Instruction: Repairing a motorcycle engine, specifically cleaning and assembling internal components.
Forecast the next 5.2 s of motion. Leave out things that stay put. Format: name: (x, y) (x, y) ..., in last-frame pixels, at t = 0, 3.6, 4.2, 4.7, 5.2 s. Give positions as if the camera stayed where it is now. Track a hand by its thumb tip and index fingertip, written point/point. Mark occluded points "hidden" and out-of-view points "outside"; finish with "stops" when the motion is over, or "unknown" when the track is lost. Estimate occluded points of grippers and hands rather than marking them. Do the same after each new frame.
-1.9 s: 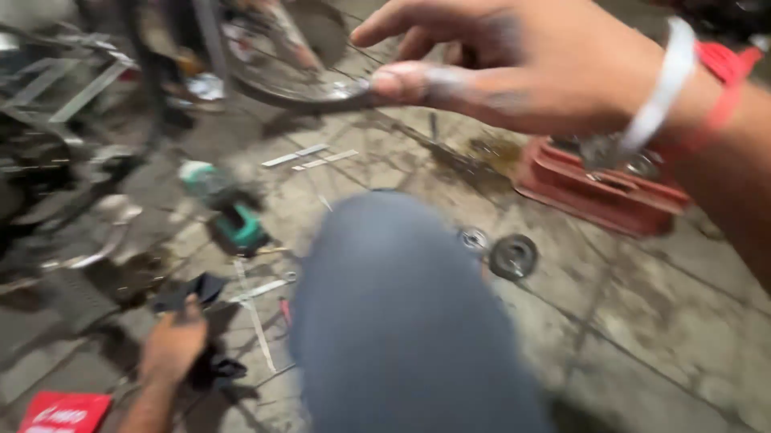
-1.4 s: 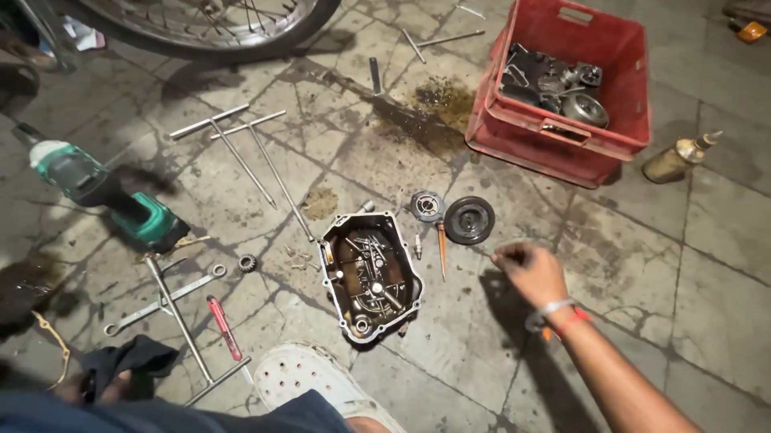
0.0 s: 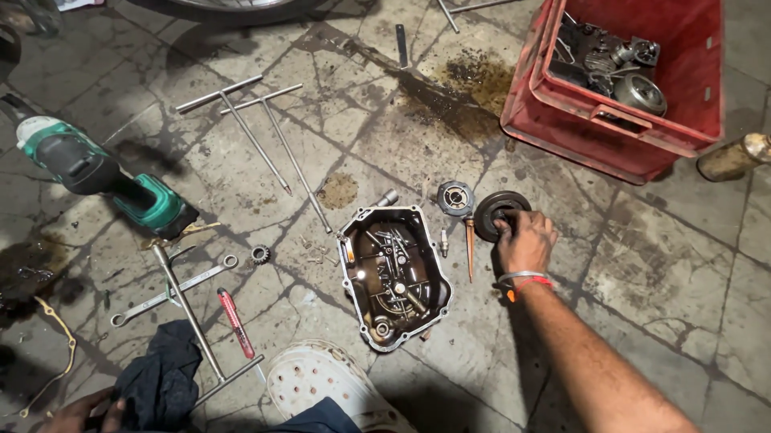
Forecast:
round metal oil filter rotor: (500, 215) hidden hidden outside outside
dark cloth rag: (159, 379) outside stops
left hand: (122, 400)/(111, 385) outside unknown

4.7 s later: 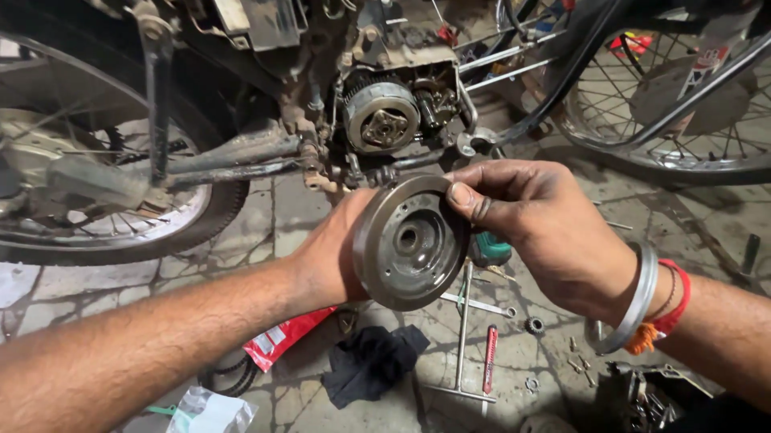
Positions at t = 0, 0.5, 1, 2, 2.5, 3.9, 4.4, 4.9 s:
round metal oil filter rotor: (411, 241) (393, 235) (385, 293) (324, 262) (345, 227) (391, 230) (391, 232) (387, 226)
red-handled scraper blade: (489, 361) (489, 361) (501, 345) (537, 296) (586, 240) (479, 211) (469, 210) (459, 220)
left hand: (433, 273)/(445, 204) (402, 276)/(395, 244) (355, 269)/(348, 262) (299, 258)/(291, 238) (353, 273)/(354, 231) (399, 281)/(428, 223) (395, 286)/(430, 207) (394, 281)/(421, 209)
right hand: (456, 195)/(440, 190) (510, 311)/(508, 306) (500, 387)/(490, 375) (564, 312)/(559, 294) (617, 269)/(609, 238) (594, 252)/(503, 198) (574, 244)/(488, 194) (544, 253)/(475, 209)

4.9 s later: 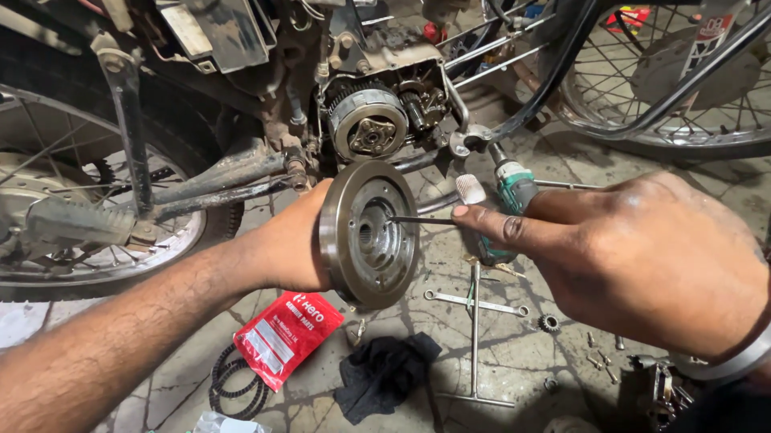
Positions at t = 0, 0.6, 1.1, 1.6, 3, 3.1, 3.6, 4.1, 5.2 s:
round metal oil filter rotor: (370, 235) (360, 227) (345, 223) (337, 224) (325, 222) (325, 222) (325, 214) (338, 240) (369, 283)
red-handled scraper blade: (443, 221) (438, 232) (425, 239) (410, 265) (390, 301) (381, 304) (398, 297) (486, 203) (445, 221)
left hand: (382, 292)/(404, 212) (364, 270)/(364, 209) (355, 262)/(347, 224) (340, 256)/(333, 225) (354, 211)/(338, 171) (351, 212)/(338, 169) (331, 207)/(326, 182) (350, 295)/(375, 265) (334, 322)/(354, 305)
right hand: (535, 249)/(458, 210) (513, 267)/(451, 229) (496, 281)/(437, 237) (470, 306)/(419, 263) (416, 335)/(370, 309) (411, 337)/(361, 308) (426, 301)/(368, 312) (526, 230)/(487, 195) (531, 221)/(461, 191)

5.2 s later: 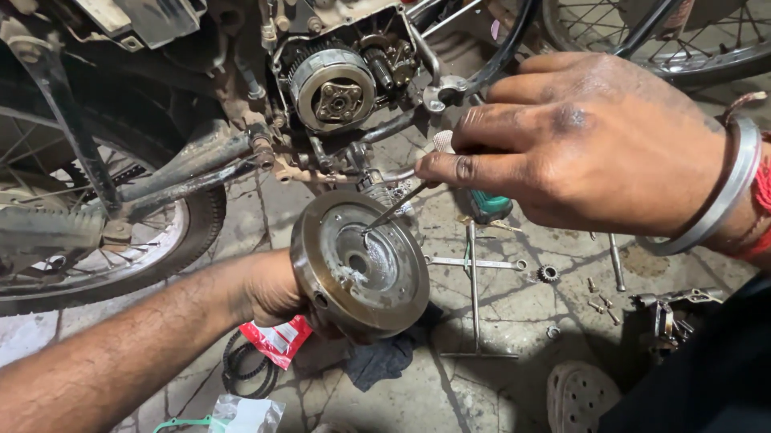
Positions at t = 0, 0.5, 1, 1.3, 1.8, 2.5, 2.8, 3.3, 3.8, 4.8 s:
round metal oil filter rotor: (359, 265) (354, 252) (348, 233) (353, 226) (356, 226) (348, 223) (345, 221) (337, 219) (324, 218) (324, 223)
red-handled scraper blade: (416, 192) (427, 203) (434, 216) (424, 181) (412, 179) (403, 194) (399, 203) (398, 215) (387, 242) (395, 271)
left hand: (324, 308)/(347, 288) (331, 298)/(349, 268) (362, 288)/(373, 243) (357, 284)/(367, 239) (344, 268)/(352, 232) unknown
right hand: (513, 183)/(429, 157) (521, 196)/(441, 172) (527, 220)/(436, 197) (526, 179)/(448, 158) (495, 186)/(427, 151) (494, 205)/(419, 174) (494, 224)/(421, 183) (483, 250)/(423, 202) (475, 280)/(408, 235) (418, 276)/(388, 276)

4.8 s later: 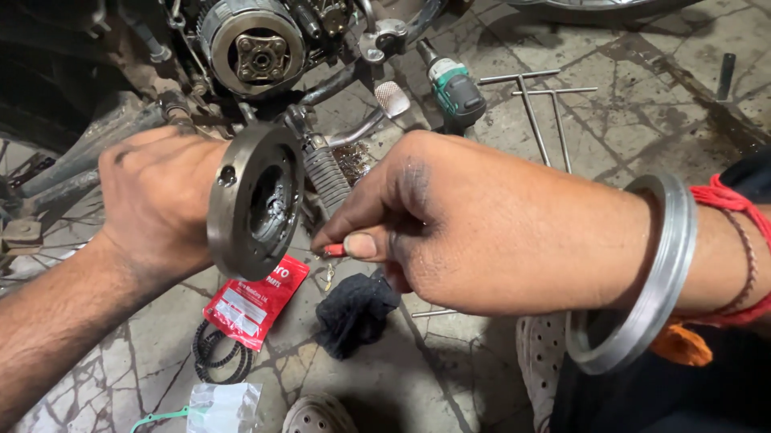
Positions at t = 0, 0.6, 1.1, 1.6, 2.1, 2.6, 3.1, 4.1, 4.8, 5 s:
round metal oil filter rotor: (257, 202) (260, 205) (252, 191) (273, 199) (285, 204) (284, 202) (281, 202) (295, 213) stops
red-handled scraper blade: (328, 250) (320, 213) (323, 190) (381, 105) (340, 118) (319, 129) (321, 160) (334, 153) (319, 144) (326, 139)
left hand: (253, 191)/(231, 176) (262, 201)/(243, 179) (278, 227)/(267, 170) (291, 243)/(309, 223) (306, 239)/(323, 225) (307, 241)/(320, 225) (305, 245)/(316, 229) (314, 243)/(331, 225) (306, 258)/(320, 251) (306, 258)/(321, 253)
right hand: (352, 253)/(322, 256) (334, 220)/(347, 239) (331, 192)/(356, 231) (433, 126)/(403, 83) (416, 151)/(326, 107) (391, 143)/(312, 102) (390, 159)/(331, 111) (426, 155)/(347, 115) (381, 120)/(308, 103) (384, 121)/(326, 105)

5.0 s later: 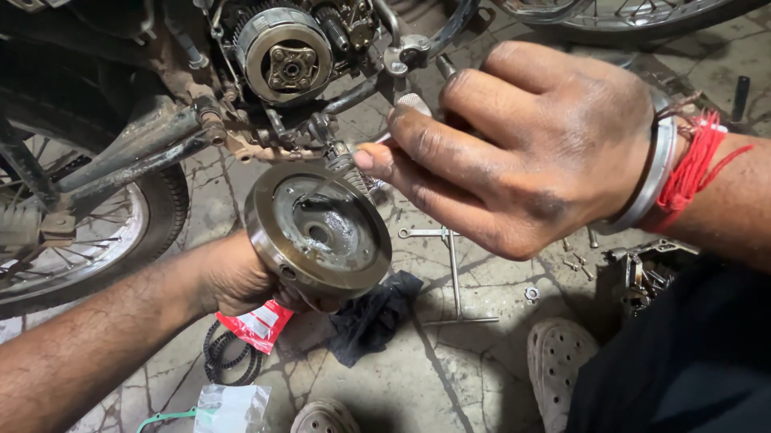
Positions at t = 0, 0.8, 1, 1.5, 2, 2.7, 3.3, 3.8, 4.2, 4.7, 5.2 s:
round metal oil filter rotor: (318, 232) (316, 225) (309, 217) (296, 209) (284, 201) (245, 208) (266, 218) (264, 200) (265, 196) (266, 189) (275, 196)
red-handled scraper blade: (361, 164) (386, 207) (389, 219) (373, 252) (425, 152) (412, 130) (364, 158) (366, 170) (360, 198) (358, 163) (354, 159)
left hand: (327, 272)/(341, 267) (329, 269)/(335, 240) (328, 262)/(317, 220) (306, 242)/(289, 206) (256, 206)/(238, 192) (255, 242)/(239, 210) (291, 259)/(297, 197) (278, 237)/(264, 201) (277, 235)/(262, 200) (296, 230)/(297, 168) (300, 233)/(303, 170)
right hand: (415, 147)/(364, 133) (468, 225)/(426, 183) (470, 243)/(439, 198) (409, 269)/(403, 272) (424, 140)/(429, 183) (426, 118)/(445, 143) (407, 166)/(399, 140) (398, 192)/(403, 163) (405, 198)/(394, 176) (418, 178)/(384, 136) (402, 178)/(379, 149)

